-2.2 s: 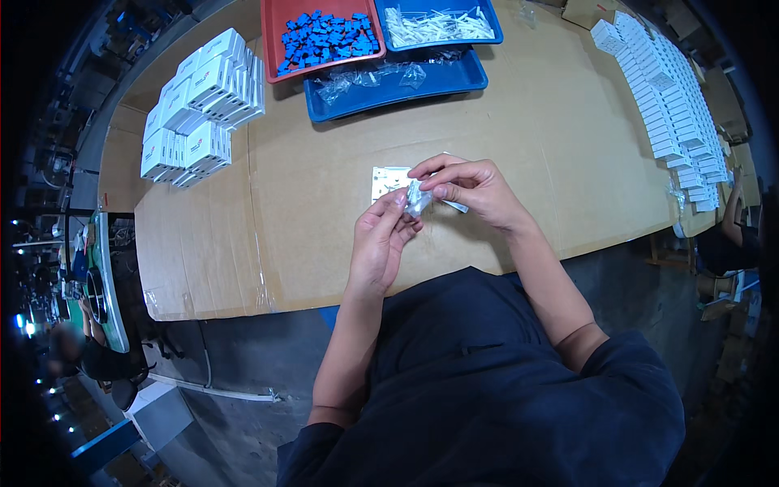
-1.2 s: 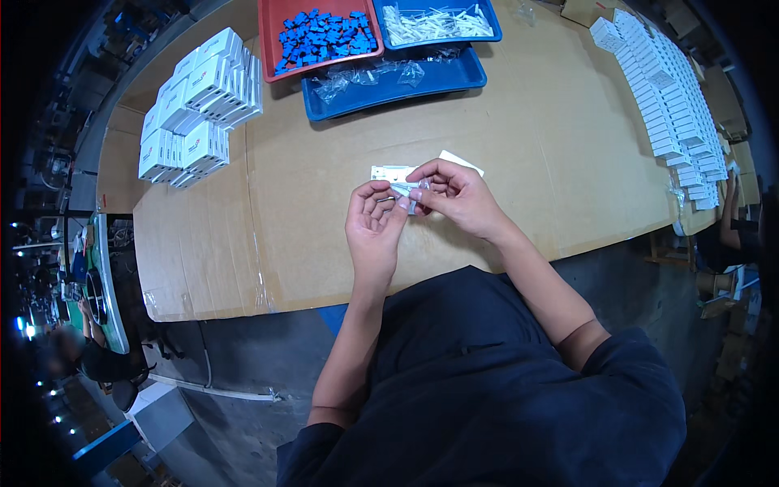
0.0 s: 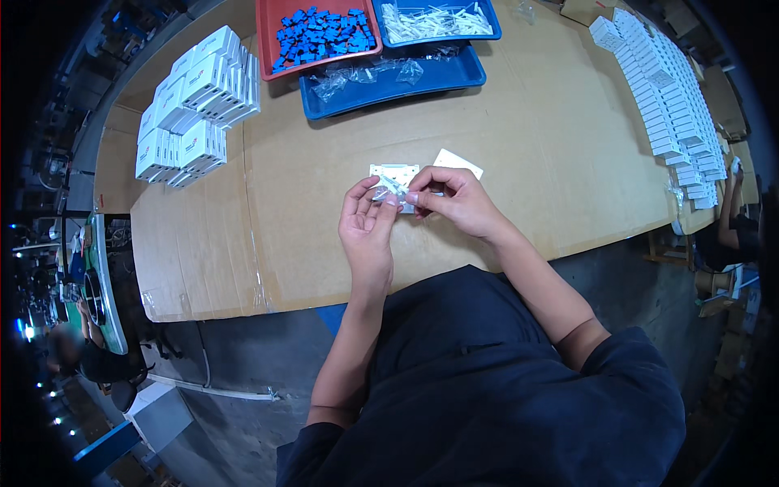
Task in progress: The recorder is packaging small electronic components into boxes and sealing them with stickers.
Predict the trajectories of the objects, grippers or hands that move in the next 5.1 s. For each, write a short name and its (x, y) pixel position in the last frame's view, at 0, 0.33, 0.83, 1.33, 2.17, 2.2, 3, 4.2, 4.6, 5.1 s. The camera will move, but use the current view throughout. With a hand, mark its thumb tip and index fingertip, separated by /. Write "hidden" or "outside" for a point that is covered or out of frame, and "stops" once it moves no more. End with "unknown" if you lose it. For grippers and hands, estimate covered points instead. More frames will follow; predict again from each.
small clear plastic bag of white parts: (394, 194) (398, 196) (406, 191) (408, 184) (397, 187) (396, 187) (399, 200) (403, 202) (402, 200) (399, 196)
left hand: (391, 197)/(376, 177) (391, 198)/(383, 187) (393, 198)/(388, 184) (396, 201)/(391, 191) (381, 188)/(381, 181) (380, 188)/(380, 181) (398, 218)/(394, 195) (406, 228)/(395, 199) (407, 225)/(394, 202) (402, 222)/(379, 174)
right hand: (412, 198)/(408, 195) (414, 194)/(406, 186) (421, 179)/(416, 162) (426, 174)/(420, 159) (415, 182)/(411, 171) (415, 183)/(412, 173) (413, 206)/(414, 201) (416, 213)/(414, 198) (420, 208)/(415, 199) (427, 171)/(422, 166)

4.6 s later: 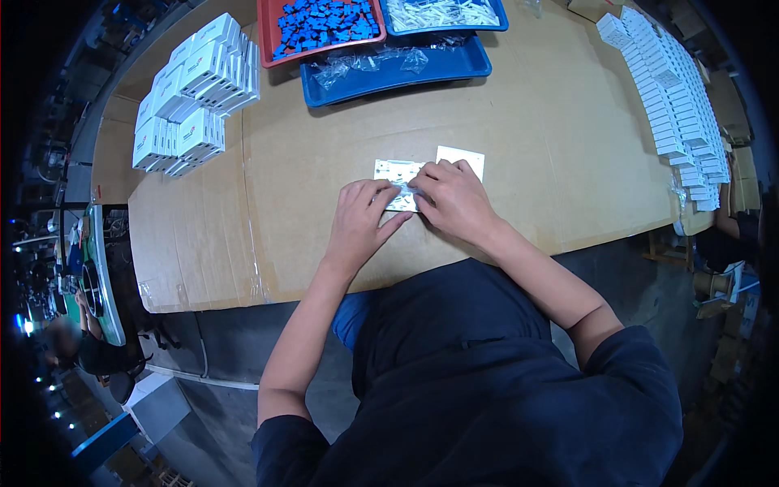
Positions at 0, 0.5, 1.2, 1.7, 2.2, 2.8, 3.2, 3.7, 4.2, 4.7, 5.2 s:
left hand: (408, 216)/(395, 192) (403, 213)/(380, 163) (401, 209)/(400, 185) (401, 209)/(402, 190) (401, 209)/(402, 190) (403, 208)/(404, 186) (404, 208)/(384, 163) stops
right hand: (422, 199)/(417, 189) (429, 161)/(424, 156) (430, 189)/(428, 180) (425, 191)/(425, 181) (424, 190)/(424, 184) (432, 171)/(432, 169) (427, 188)/(430, 185) (403, 49)/(398, 45) (314, 5)/outside outside outside

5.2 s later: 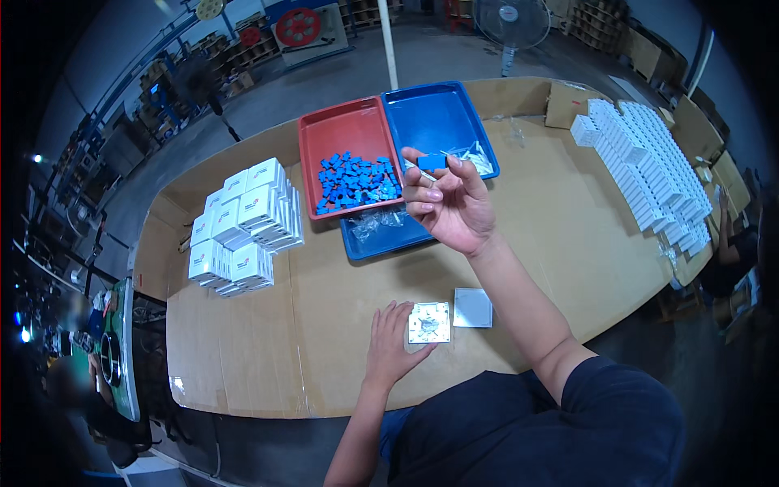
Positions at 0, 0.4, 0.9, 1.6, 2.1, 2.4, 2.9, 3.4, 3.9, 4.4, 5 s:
small clear plastic bag of white parts: (428, 324) (428, 324) (428, 324) (428, 324) (428, 324) (428, 324) (425, 329) (396, 352) (393, 353) (402, 353) (413, 353)
white square plastic box base: (428, 323) (428, 323) (424, 331) (419, 332) (415, 327) (424, 327) (425, 327) (399, 352) (395, 353) (404, 353) (415, 354)
small blue plastic connector: (432, 162) (437, 220) (420, 315) (413, 320) (412, 315) (416, 310) (414, 309) (415, 350) (413, 352) (423, 353) (437, 358)
left hand: (434, 345)/(411, 307) (436, 350)/(407, 314) (440, 349)/(404, 312) (438, 349)/(406, 312) (430, 348)/(407, 312) (430, 352)/(395, 321) (434, 351)/(402, 322) (373, 350)/(381, 323) (359, 355)/(379, 323) (361, 349)/(392, 321) (380, 342)/(419, 326)
right hand: (457, 154)/(404, 154) (453, 219)/(430, 213) (426, 322)/(424, 306) (422, 326)/(416, 314) (414, 342)/(415, 315) (464, 319)/(456, 297) (481, 321)/(476, 303) (482, 298)/(480, 297) (470, 336)/(471, 298) (470, 341)/(478, 287) (487, 291)/(465, 295)

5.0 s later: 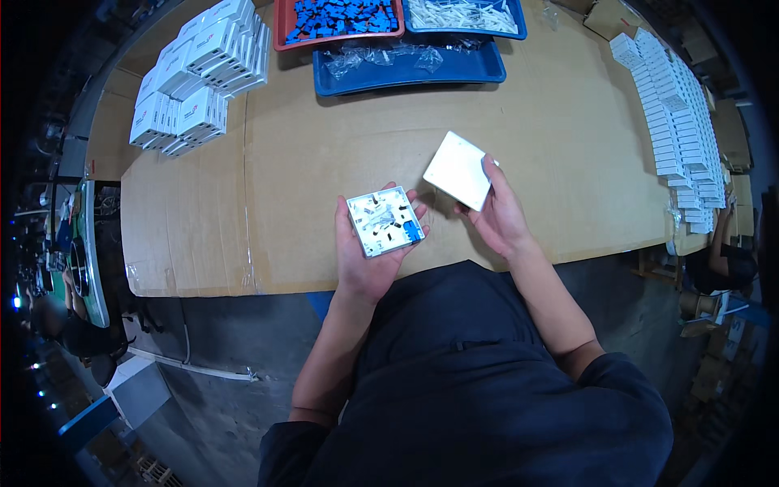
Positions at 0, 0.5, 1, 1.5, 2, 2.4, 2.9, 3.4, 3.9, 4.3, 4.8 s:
small clear plastic bag of white parts: (382, 219) (384, 220) (390, 217) (404, 220) (407, 223) (408, 226) (410, 226) (410, 229) (411, 229) hidden hidden
white square plastic box base: (385, 220) (387, 223) (392, 220) (407, 224) (409, 226) (412, 228) (412, 229) (413, 231) (414, 231) (412, 244) (412, 254)
white square box lid with logo: (460, 170) (459, 179) (445, 161) (418, 186) (402, 199) (401, 208) (399, 205) (397, 203) (397, 205) (429, 242) (430, 252)
small blue plastic connector: (411, 230) (412, 231) (418, 226) (431, 230) (434, 233) (435, 235) (436, 237) (435, 242) (436, 241) hidden hidden
left hand: (343, 200)/(395, 186) (348, 202)/(402, 193) (355, 203)/(409, 192) (370, 202)/(418, 192) (372, 203)/(413, 190) (374, 201)/(417, 190) (377, 200)/(419, 191) (382, 202)/(420, 196) (380, 202)/(422, 197) (390, 204)/(437, 200) (385, 206)/(442, 208)
right hand: (489, 159)/(459, 159) (471, 178)/(455, 160) (479, 128)/(424, 125) (423, 169)/(394, 164) (406, 202)/(385, 191) (403, 211)/(386, 204) (400, 207)/(387, 205) (399, 204)/(393, 214) (400, 207)/(393, 217) (427, 274)/(412, 212) (430, 296)/(411, 225)

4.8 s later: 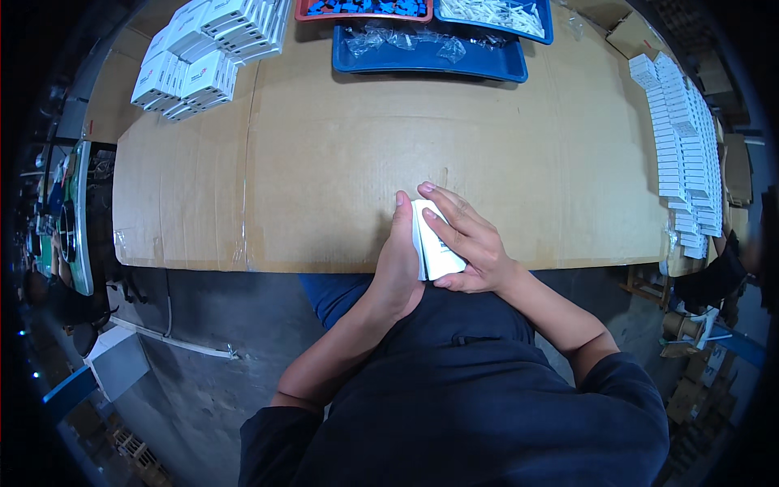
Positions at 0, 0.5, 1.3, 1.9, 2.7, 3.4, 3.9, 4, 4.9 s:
white square plastic box base: (417, 243) (417, 248) (419, 251) (443, 218) (421, 196) (450, 202) (442, 212) stops
white square box lid with logo: (439, 243) (437, 248) (439, 252) (446, 235) (425, 205) (449, 215) (443, 225) stops
small blue plastic connector: hidden hidden hidden hidden hidden (423, 203) (413, 217) stops
left hand: (396, 191)/(452, 200) (394, 195)/(452, 201) (400, 195)/(451, 195) (441, 230)/(445, 193) (395, 200)/(407, 171) (439, 226)/(428, 177) (443, 235)/(438, 197) stops
right hand: (434, 288)/(421, 214) (433, 296)/(417, 221) (432, 298)/(420, 227) (475, 221)/(470, 172) (455, 220)/(448, 192) (459, 226)/(457, 187) (452, 234)/(452, 199) stops

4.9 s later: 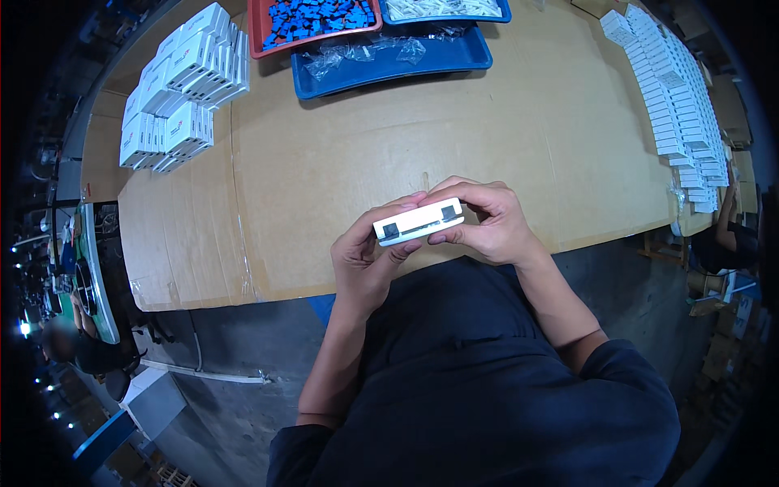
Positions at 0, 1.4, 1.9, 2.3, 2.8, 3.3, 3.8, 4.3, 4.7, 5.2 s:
white square plastic box base: (417, 219) (416, 219) (420, 208) (415, 230) (404, 213) (411, 208) (411, 199) (408, 202) (422, 203) (409, 198)
white square box lid with logo: (420, 233) (419, 231) (419, 223) (419, 240) (415, 228) (419, 227) (415, 216) (422, 214) (428, 215) (413, 218)
small blue plastic connector: (391, 230) (389, 231) (397, 212) hidden hidden hidden hidden hidden hidden (386, 209)
left hand: (422, 242)/(413, 205) (419, 239)/(412, 207) (416, 232)/(405, 201) (418, 248)/(408, 222) (410, 235)/(394, 207) (417, 235)/(404, 209) (408, 226)/(392, 205) (416, 224)/(400, 208) (420, 227)/(407, 211) (410, 217)/(390, 187)
right hand: (432, 240)/(424, 206) (430, 241)/(421, 206) (432, 232)/(425, 196) (429, 251)/(419, 218) (431, 231)/(423, 197) (432, 227)/(428, 191) (435, 211)/(425, 184) (443, 205)/(428, 174) (454, 205)/(442, 182) (425, 208)/(411, 180)

